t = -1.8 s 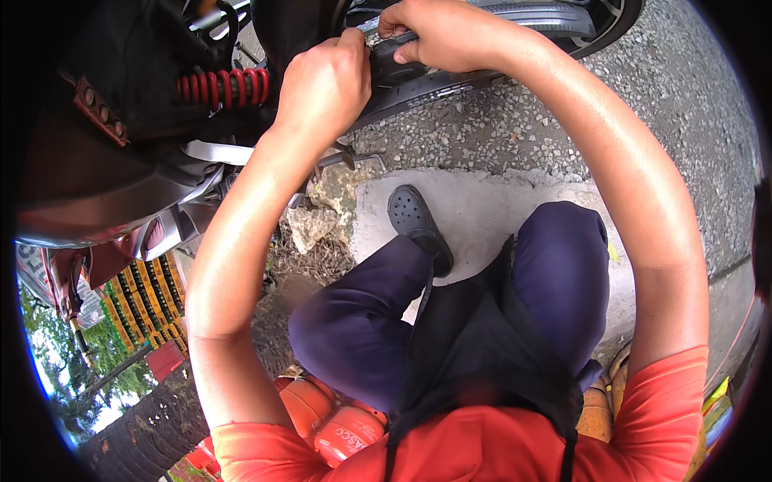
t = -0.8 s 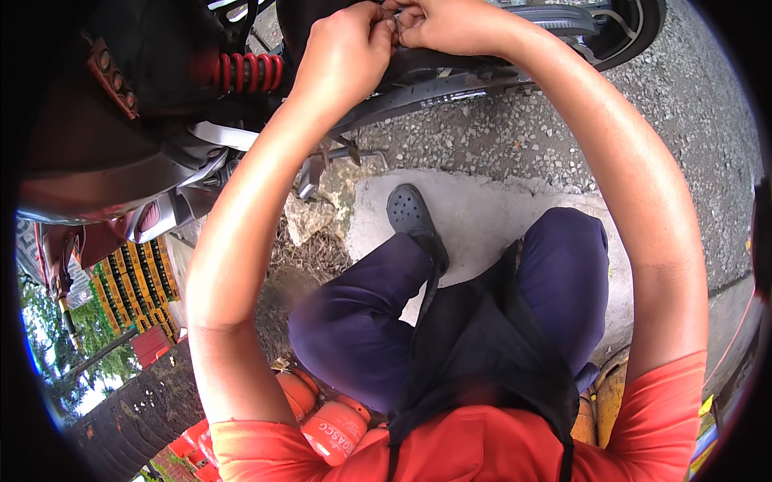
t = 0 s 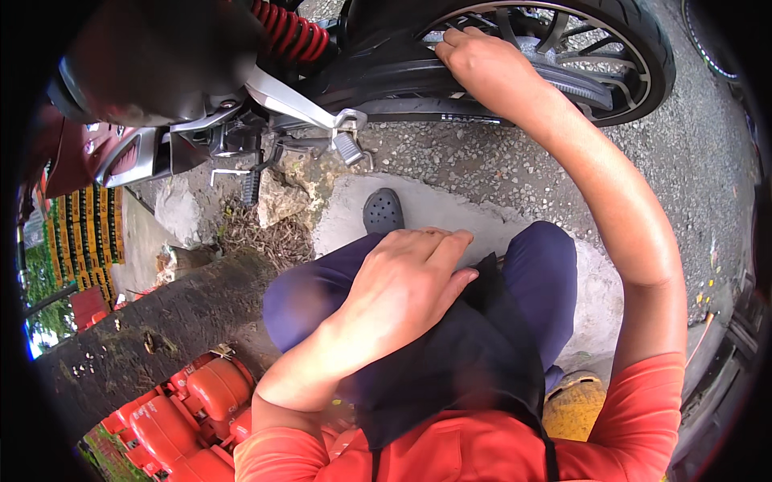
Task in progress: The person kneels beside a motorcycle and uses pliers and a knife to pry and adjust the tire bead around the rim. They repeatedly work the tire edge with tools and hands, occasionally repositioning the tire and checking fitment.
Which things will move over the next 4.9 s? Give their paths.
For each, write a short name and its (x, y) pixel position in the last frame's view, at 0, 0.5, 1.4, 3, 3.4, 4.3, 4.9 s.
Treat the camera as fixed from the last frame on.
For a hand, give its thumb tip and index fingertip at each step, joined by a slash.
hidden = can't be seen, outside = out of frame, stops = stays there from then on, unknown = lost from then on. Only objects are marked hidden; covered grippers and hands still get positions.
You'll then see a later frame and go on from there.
large kitchen knife: hidden hidden hidden hidden hidden (447, 372) (431, 242)
black plastic chain guard: (446, 75) (446, 69) (445, 70) (460, 81) (460, 81) (460, 81) (469, 59)
left hand: (467, 278)/(466, 239) (477, 291)/(475, 247) (478, 311)/(478, 267) (479, 316)/(472, 307) (524, 309)/(521, 295) (314, 289)/(314, 264) (482, 45)/(478, 33)

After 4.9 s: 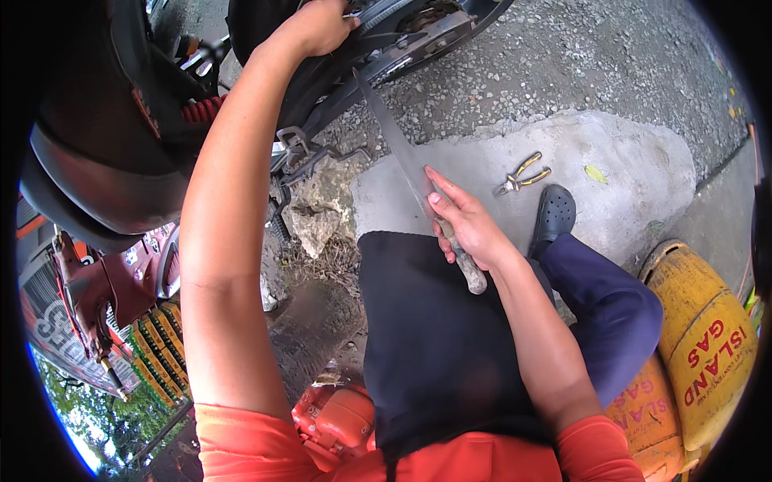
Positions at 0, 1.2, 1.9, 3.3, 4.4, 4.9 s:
large kitchen knife: (422, 189) (461, 192) (539, 212) (517, 190) (450, 152) (410, 112)
black plastic chain guard: (356, 36) (366, 20) (369, 19) (379, 24) (387, 25) (409, 15)
left hand: (351, 20)/(345, 14) (331, 79)/(337, 71) (389, 51)/(387, 47) (380, 43)/(390, 39) (396, 40)/(408, 31) (406, 28)/(425, 22)
right hand: (431, 196)/(427, 174) (456, 225)/(471, 173) (543, 253)/(555, 203) (525, 259)/(527, 200) (437, 212)/(416, 141) (380, 167)/(371, 107)

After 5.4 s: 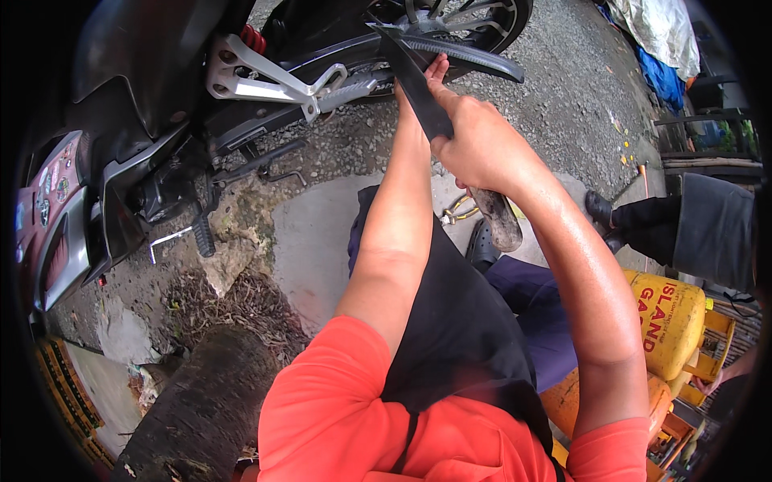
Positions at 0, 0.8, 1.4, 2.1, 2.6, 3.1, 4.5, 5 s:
large kitchen knife: (434, 118) (415, 112) (468, 177) (410, 187) (416, 191) (419, 190) (411, 196) (413, 192)
black plastic chain guard: (416, 45) (410, 47) (409, 42) (376, 44) stops
left hand: (399, 55)/(418, 52) (394, 60)/(414, 55) (391, 53)/(408, 47) (341, 72)/(345, 70) (333, 61)/(341, 63) (347, 63)/(348, 68) stops
right hand: (452, 136)/(436, 81) (435, 142)/(431, 90) (479, 214)/(485, 154) (422, 188)/(408, 168) (428, 198)/(412, 176) (432, 196)/(416, 174) (425, 191)/(409, 169) (424, 175)/(405, 157)

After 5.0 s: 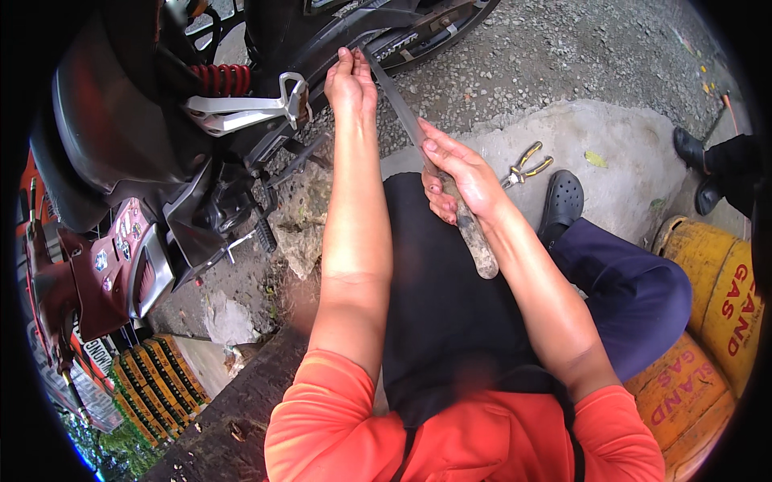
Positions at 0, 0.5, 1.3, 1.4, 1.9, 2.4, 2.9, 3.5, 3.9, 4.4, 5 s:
large kitchen knife: (429, 163) (427, 154) (412, 149) (414, 145) (405, 149) (412, 154) (408, 147) (418, 156) (406, 127) (422, 139) (424, 156)
left hand: (340, 48)/(345, 53) (344, 45)/(348, 50) (350, 45)/(354, 51) (352, 47)/(356, 53) (354, 44)/(358, 49) (351, 42)/(355, 48) (350, 45)/(354, 53) (354, 47)/(356, 56) (358, 44)/(360, 52) (349, 42)/(353, 51) (340, 46)/(350, 53)
right hand: (429, 142)/(418, 125) (421, 131)/(409, 117) (396, 110)/(387, 113) (394, 100)/(386, 101) (386, 111)/(379, 112) (390, 108)/(386, 117) (385, 100)/(385, 119) (393, 102)/(393, 127) (381, 78)/(381, 93) (391, 88)/(390, 98) (401, 114)/(394, 115)

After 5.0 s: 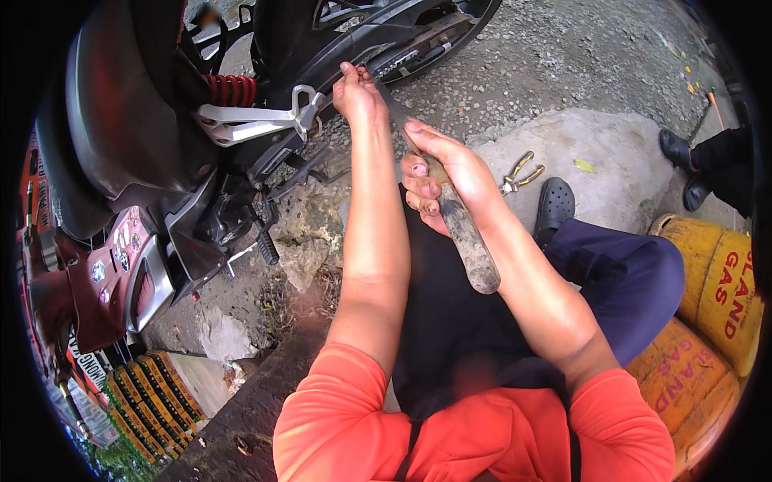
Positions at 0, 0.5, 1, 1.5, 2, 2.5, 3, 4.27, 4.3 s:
large kitchen knife: (432, 166) (429, 173) (411, 149) (423, 173) (415, 159) (415, 155) (463, 192) (462, 199) (462, 199)
black plastic chain guard: (362, 35) (362, 35) (362, 35) (362, 35) (362, 35) (362, 35) (362, 35) (379, 37) (378, 39)
left hand: (343, 62)/(352, 69) (341, 62)/(353, 69) (348, 60)/(357, 67) (343, 63)/(352, 69) (346, 63)/(355, 70) (349, 62)/(358, 69) (344, 63)/(351, 65) (355, 53)/(359, 62) (355, 53)/(359, 62)
right hand: (411, 128)/(404, 129) (408, 127)/(405, 136) (390, 107)/(392, 115) (401, 126)/(400, 135) (398, 117)/(392, 122) (396, 111)/(389, 115) (470, 218)/(473, 222) (418, 54)/(444, 39) (412, 60)/(442, 48)

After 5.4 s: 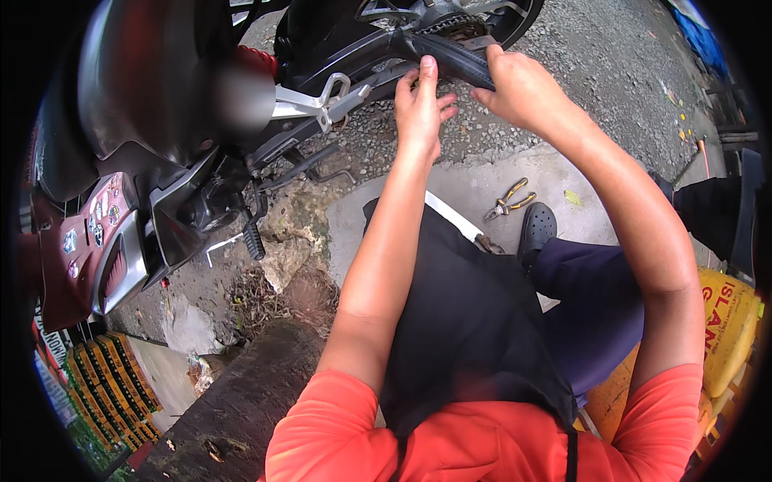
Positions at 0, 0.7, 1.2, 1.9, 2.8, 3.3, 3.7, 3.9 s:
black plastic chain guard: (434, 51) (373, 103) (357, 93) (381, 99) (414, 34) (394, 27) (407, 21) (412, 22)
left hand: (427, 60)/(419, 71) (413, 98)/(388, 95) (379, 124)/(346, 99) (418, 116)/(366, 105) (422, 149)/(410, 139) (424, 100)/(413, 98) (394, 37)/(380, 13) (395, 49)/(376, 29)
right hand: (481, 94)/(499, 70) (436, 81)/(422, 75) (406, 83)/(389, 73) (505, 149)/(496, 144) (512, 43)/(535, 44) (480, 4)/(489, 20) (486, 5)/(489, 13) (483, 5)/(485, 5)

